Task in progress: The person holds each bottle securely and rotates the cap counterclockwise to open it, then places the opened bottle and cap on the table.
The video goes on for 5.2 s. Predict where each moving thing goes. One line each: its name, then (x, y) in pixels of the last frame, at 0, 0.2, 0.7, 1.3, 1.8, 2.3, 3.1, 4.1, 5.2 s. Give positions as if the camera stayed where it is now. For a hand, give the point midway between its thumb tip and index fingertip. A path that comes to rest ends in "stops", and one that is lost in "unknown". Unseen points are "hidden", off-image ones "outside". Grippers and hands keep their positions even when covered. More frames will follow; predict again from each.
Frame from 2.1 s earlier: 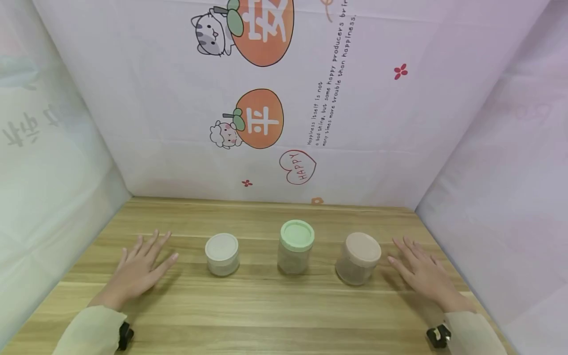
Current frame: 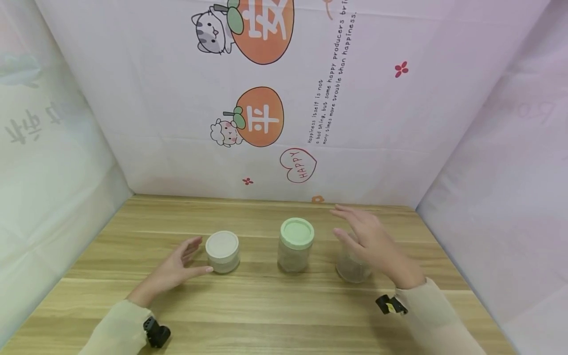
left hand: (210, 252) (212, 252) (220, 252) (226, 253) stops
right hand: (339, 222) (326, 222) (293, 227) (255, 237) (235, 243) (229, 244) (224, 243) (222, 246) (224, 241)

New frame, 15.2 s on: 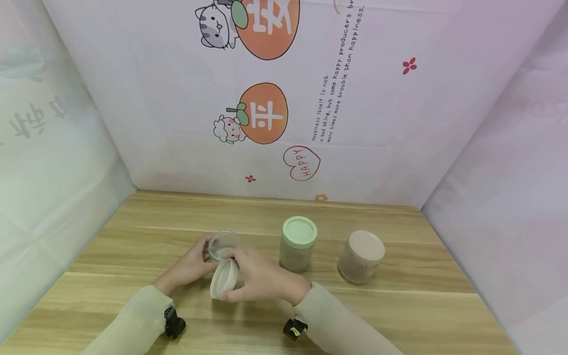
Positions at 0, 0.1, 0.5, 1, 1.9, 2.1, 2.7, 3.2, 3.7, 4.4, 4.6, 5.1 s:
white jar lid: (225, 279) (226, 283) (225, 294) (218, 298) stops
left hand: (226, 248) (227, 249) (228, 249) (228, 250) (229, 251) (229, 251) (227, 242) (230, 226) (254, 223) (294, 239) (301, 240) (303, 238)
right hand: (227, 274) (228, 279) (229, 291) (225, 298) (224, 300) (226, 300) (237, 289) (252, 259) (282, 232) (301, 225) (304, 224) (302, 229)

